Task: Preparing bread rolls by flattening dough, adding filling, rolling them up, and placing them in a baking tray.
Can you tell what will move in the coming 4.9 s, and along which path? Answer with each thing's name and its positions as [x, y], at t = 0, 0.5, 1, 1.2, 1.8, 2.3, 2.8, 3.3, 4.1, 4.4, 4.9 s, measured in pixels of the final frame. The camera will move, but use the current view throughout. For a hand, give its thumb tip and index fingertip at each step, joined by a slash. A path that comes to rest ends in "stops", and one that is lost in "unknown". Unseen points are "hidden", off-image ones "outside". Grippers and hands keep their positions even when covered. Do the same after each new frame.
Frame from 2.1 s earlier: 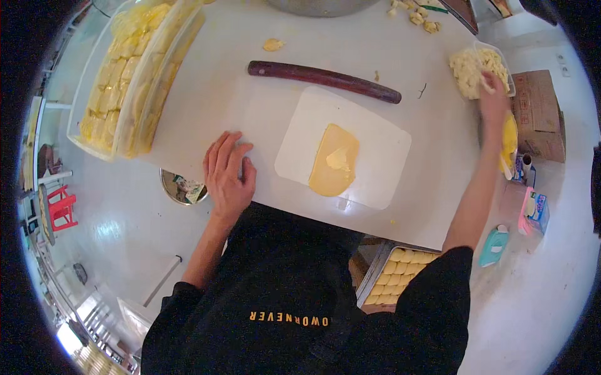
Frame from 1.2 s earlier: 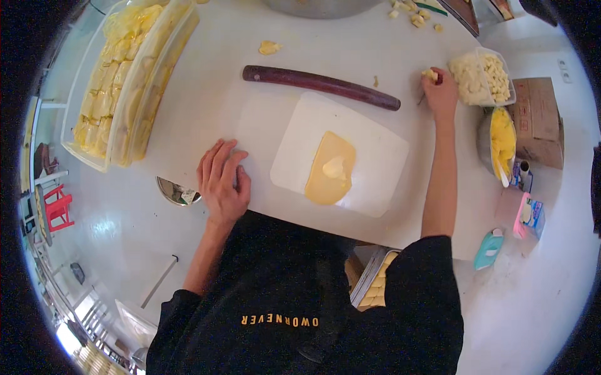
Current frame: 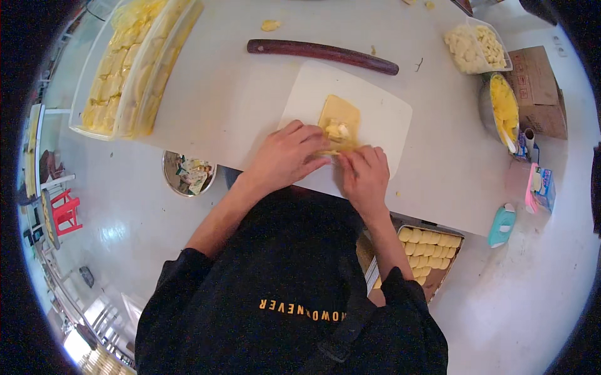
dark wooden rolling pin: [324, 52] [324, 52] [324, 52] [324, 52] [324, 52] [324, 52] [327, 52] [332, 121] [348, 82] stops
yellow dough piece: [339, 126] [338, 122] [336, 124] [337, 122] [338, 128] [337, 133] [334, 135] [332, 140] [333, 133] [336, 144] [352, 135]
left hand: [320, 158]/[323, 146] [325, 139]/[320, 127] [336, 139]/[325, 103] [335, 137]/[323, 102] [320, 133]/[337, 119] [370, 125]/[372, 91] [348, 141]/[336, 114] [331, 104]/[320, 73] [329, 158]/[325, 119] [327, 149]/[341, 111] [345, 153]/[334, 138]
right hand: [341, 161]/[346, 153] [354, 115]/[358, 107] [346, 106]/[351, 103] [345, 110]/[347, 106] [357, 138]/[350, 112] [407, 121]/[402, 117] [371, 73]/[377, 60] [370, 144]/[375, 126] [354, 114]/[357, 116] [329, 172]/[331, 155] [385, 161]/[382, 149]

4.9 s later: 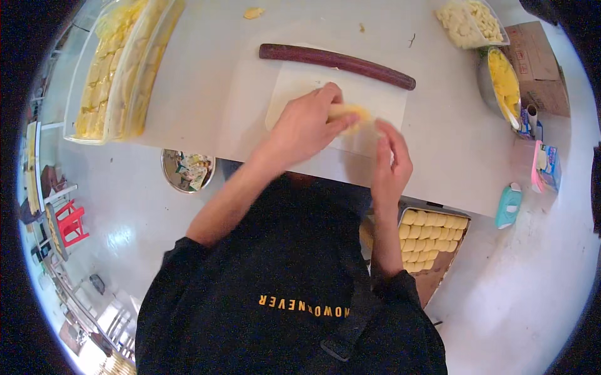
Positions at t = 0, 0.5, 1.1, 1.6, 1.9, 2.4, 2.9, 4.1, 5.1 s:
dark wooden rolling pin: [339, 61] [338, 59] [330, 119] [340, 60] stops
yellow dough piece: [346, 115] [323, 110] [333, 131] [333, 118] [337, 100] [335, 102] [328, 98] [445, 270] [434, 257]
left hand: [339, 134]/[327, 120] [316, 68]/[319, 48] [321, 104]/[309, 81] [322, 137]/[326, 128] [325, 92]/[322, 82] [319, 120]/[317, 88] [310, 114]/[309, 89] [298, 127]/[311, 102] [296, 132]/[312, 110]
right hand: [382, 140]/[378, 128] [321, 101]/[336, 78] [380, 103]/[383, 88] [346, 138]/[346, 126] [351, 94]/[352, 84] [328, 116]/[352, 85] [325, 113]/[344, 80] [448, 267]/[453, 266] [448, 255]/[446, 257]

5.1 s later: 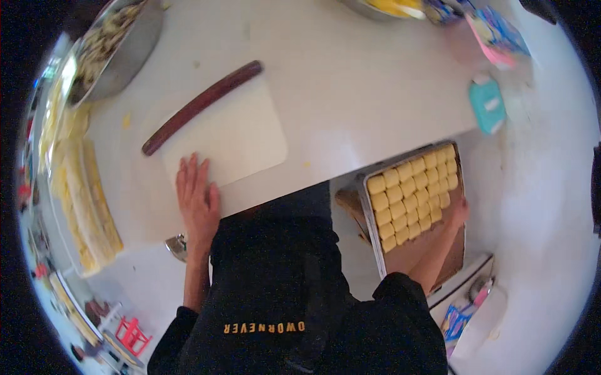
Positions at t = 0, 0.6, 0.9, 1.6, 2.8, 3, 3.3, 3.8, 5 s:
left hand: [206, 185]/[204, 161] [118, 254]/[101, 245] [72, 254]/[64, 244] [85, 205]/[76, 202] [87, 241]/[78, 227] [86, 239]/[78, 227] [79, 233]/[78, 226] [81, 238]/[78, 227] [63, 230]/[60, 223]
right hand: [456, 190]/[458, 193] [350, 104]/[351, 93] [355, 104]/[355, 92] [358, 107]/[355, 95] [357, 109]/[353, 96] [355, 110]/[351, 98] [353, 114]/[347, 104] [356, 113]/[349, 102] [339, 97]/[334, 88]

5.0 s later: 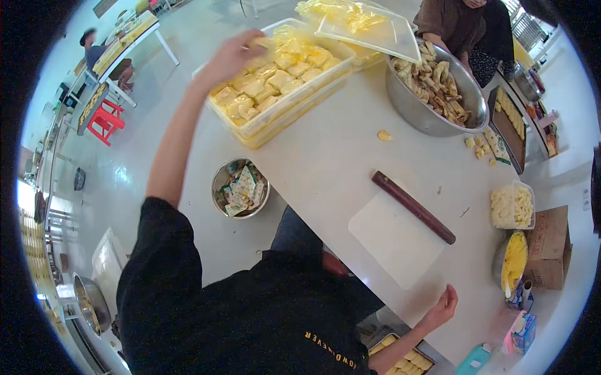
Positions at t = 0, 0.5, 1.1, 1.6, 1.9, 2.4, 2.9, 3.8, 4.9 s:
dark wooden rolling pin: [415, 206] [415, 206] [415, 206] [415, 206] [418, 204] [387, 238] [368, 256] [372, 252] [417, 192]
yellow dough piece: [260, 44] [327, 130] [396, 241] stops
white butter spatula: [507, 286] [507, 286] [507, 286] [507, 286] [507, 286] [507, 286] [507, 286] [507, 286] [509, 270]
left hand: [261, 58]/[266, 50] [393, 235]/[388, 235] [396, 240]/[393, 235] [381, 228]/[384, 204] [401, 208]/[412, 191] [393, 216]/[391, 204] [358, 252]/[366, 228] [356, 245]/[368, 224] [395, 187]/[404, 173]
right hand: [445, 291]/[448, 284] [400, 242]/[390, 243] [406, 248]/[406, 249] [381, 226]/[401, 215] [387, 228]/[404, 214] [433, 239]/[442, 233] [409, 281]/[414, 267] [407, 285]/[414, 273] [506, 266]/[509, 276]

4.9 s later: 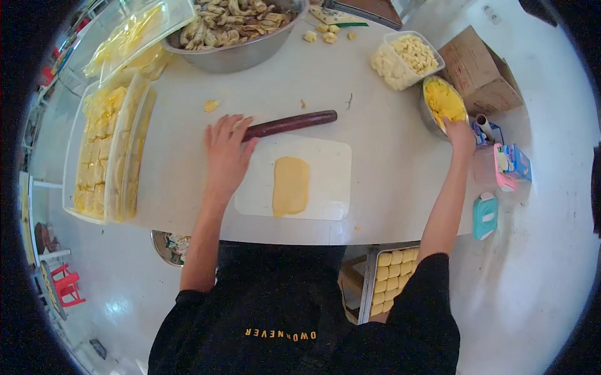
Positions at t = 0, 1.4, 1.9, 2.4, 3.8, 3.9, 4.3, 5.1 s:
banana filling piece: hidden hidden hidden [323, 39] [291, 185] stops
white butter spatula: [449, 120] [467, 123] [462, 128] [454, 137] stops
left hand: [251, 141]/[249, 122] [228, 204]/[223, 191] [225, 206]/[223, 192] [223, 206]/[223, 194] [266, 219]/[267, 207] [281, 221]/[281, 209] [288, 218]/[285, 200] [286, 209]/[282, 194]
right hand: [443, 118]/[454, 124] [463, 117]/[467, 118] [438, 116]/[442, 109] [317, 49]/[320, 32] [297, 214]/[298, 207] [296, 213]/[297, 210] [297, 207]/[297, 201] [302, 203]/[301, 192]

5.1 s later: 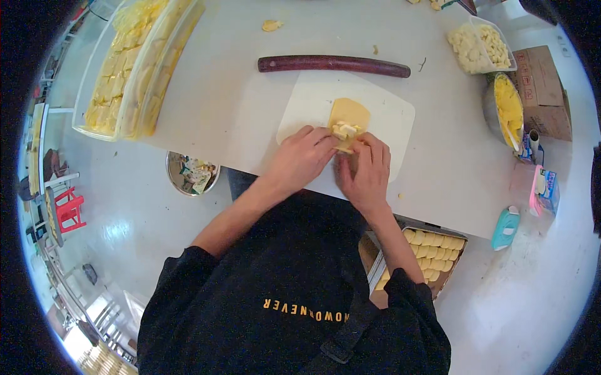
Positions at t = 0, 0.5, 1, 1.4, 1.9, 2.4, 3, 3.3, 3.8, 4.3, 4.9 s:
dark wooden rolling pin: [335, 63] [335, 63] [335, 63] [335, 63] [335, 63] [336, 62] [341, 111] [349, 82] [348, 66] [348, 66] [349, 57]
yellow dough piece: [347, 126] [345, 119] [336, 116] [347, 124] [346, 124] [346, 123] [337, 127] [337, 127] [334, 138] [348, 138] hidden
left hand: [332, 155]/[333, 137] [330, 124]/[327, 113] [341, 125]/[343, 100] [325, 133]/[335, 116] [378, 118]/[377, 85] [355, 131]/[341, 108] [336, 94]/[326, 72] [333, 44]/[328, 29] [337, 143]/[338, 109] [345, 152]/[336, 139] [329, 68]/[337, 43]
right hand: [351, 153]/[355, 141] [363, 113]/[367, 109] [352, 120]/[353, 104] [363, 139]/[361, 117] [419, 116]/[415, 110] [366, 76]/[373, 60] [377, 109]/[381, 92] [370, 90]/[372, 90] [350, 138]/[360, 118] [382, 148]/[374, 137] [313, 134]/[328, 104]

